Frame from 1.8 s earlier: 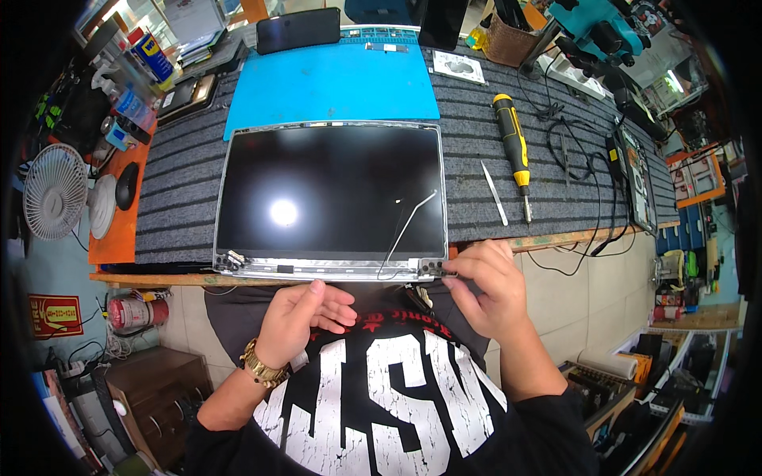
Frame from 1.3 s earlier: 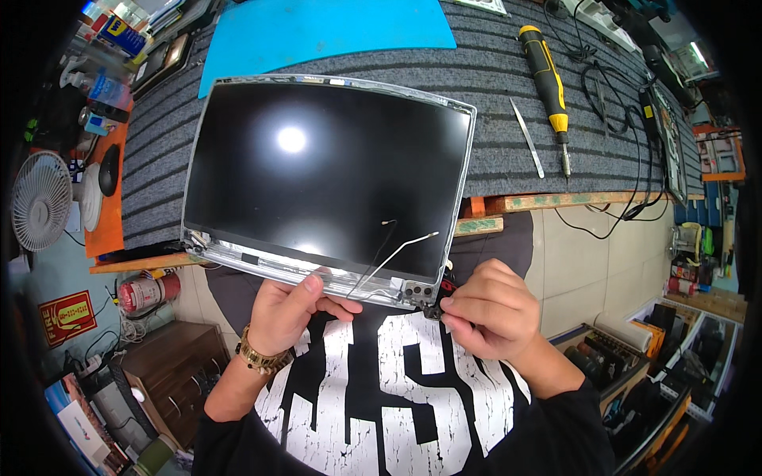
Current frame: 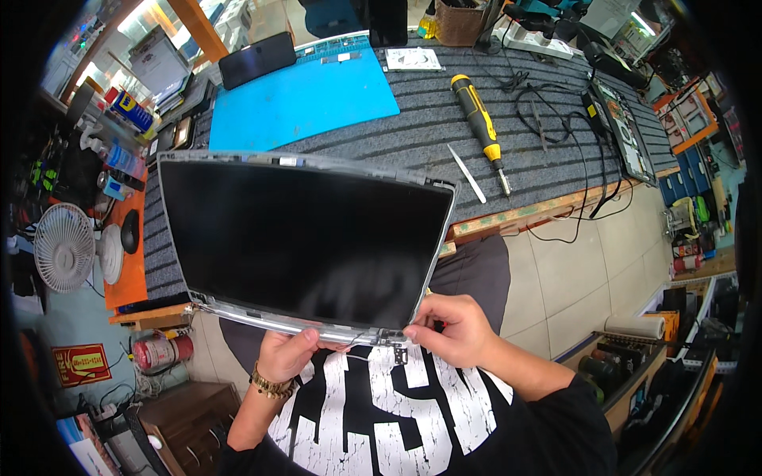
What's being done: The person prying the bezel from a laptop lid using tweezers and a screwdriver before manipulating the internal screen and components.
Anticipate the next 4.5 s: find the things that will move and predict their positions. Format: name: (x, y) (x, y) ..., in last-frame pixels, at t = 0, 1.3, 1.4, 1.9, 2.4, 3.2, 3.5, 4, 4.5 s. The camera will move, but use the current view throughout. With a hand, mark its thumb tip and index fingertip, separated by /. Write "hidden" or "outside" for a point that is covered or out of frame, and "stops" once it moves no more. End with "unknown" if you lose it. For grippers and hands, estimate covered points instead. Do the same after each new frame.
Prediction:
laptop lid with screen: (300, 248) (290, 229) (286, 228) (273, 225) (266, 226) (259, 227) (257, 229) (257, 231) (249, 226)
white and black antenna wires: (361, 349) (391, 305) (394, 299) (394, 348) (450, 288) (444, 276) (441, 265) (440, 295) (448, 276)
left hand: (309, 330)/(331, 329) (294, 335)/(318, 309) (299, 335)/(326, 312) (317, 334)/(343, 317) (312, 334)/(341, 318) (316, 335)/(336, 310) (312, 330)/(335, 312) (314, 332)/(338, 312) (304, 327)/(321, 302)
right hand: (408, 330)/(413, 327) (429, 306)/(411, 297) (444, 277)/(444, 258) (393, 341)/(387, 335) (413, 317)/(412, 318) (397, 307)/(402, 309) (399, 303)/(404, 309) (399, 299)/(398, 299) (400, 286)/(401, 287)

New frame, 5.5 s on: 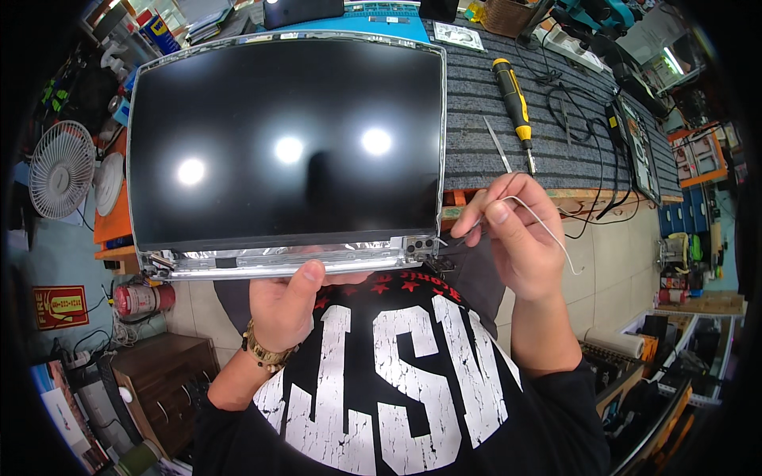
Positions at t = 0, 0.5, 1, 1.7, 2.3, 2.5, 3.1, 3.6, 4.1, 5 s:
laptop lid with screen: (287, 152) (298, 153) (303, 155) (320, 169) (332, 160) stops
white and black antenna wires: (505, 200) (516, 201) (517, 193) (456, 179) (455, 153) (453, 152) (456, 153) (477, 150) stops
dark metal tweezers: (566, 120) (566, 120) (566, 120) (566, 120) (575, 117) (575, 117) (519, 203) (470, 174) (450, 163) (437, 172)
left hand: (308, 264)/(329, 240) (304, 266)/(323, 238) (300, 251)/(326, 221) (343, 235)/(364, 229) (342, 222)/(363, 252) (352, 238)/(364, 267) (445, 208)/(444, 197) (463, 187)/(458, 181) (460, 180)/(452, 174) (463, 177)/(453, 171)
right hand: (494, 204)/(488, 200) (522, 201)/(508, 197) (523, 192)/(510, 189) (542, 194)/(535, 194) (572, 122)/(580, 111) (579, 125)/(580, 114) (537, 226)/(532, 214) (498, 218)/(486, 201) (486, 213)/(477, 199) (483, 214)/(475, 201)

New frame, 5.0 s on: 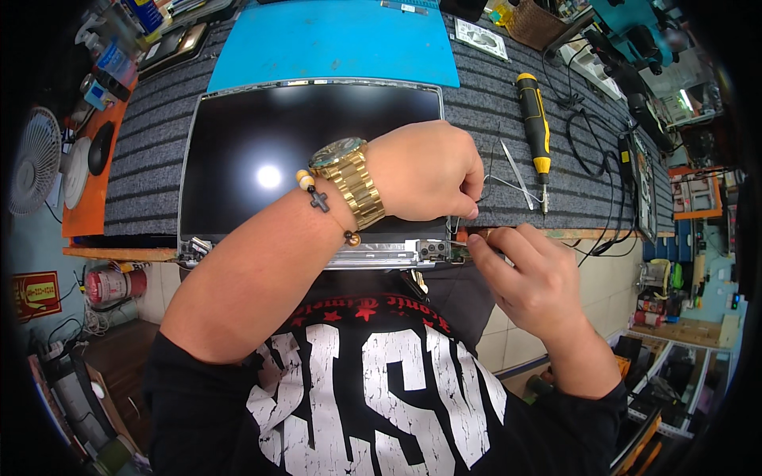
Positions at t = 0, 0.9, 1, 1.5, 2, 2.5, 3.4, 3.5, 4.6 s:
right hand: (489, 257)/(482, 243) (488, 259)/(484, 241) (486, 260)/(482, 244) (491, 256)/(482, 238) (488, 259)/(482, 241) (478, 245)/(486, 246) (478, 247)/(479, 241) (479, 247)/(479, 240) (490, 249)/(483, 239)

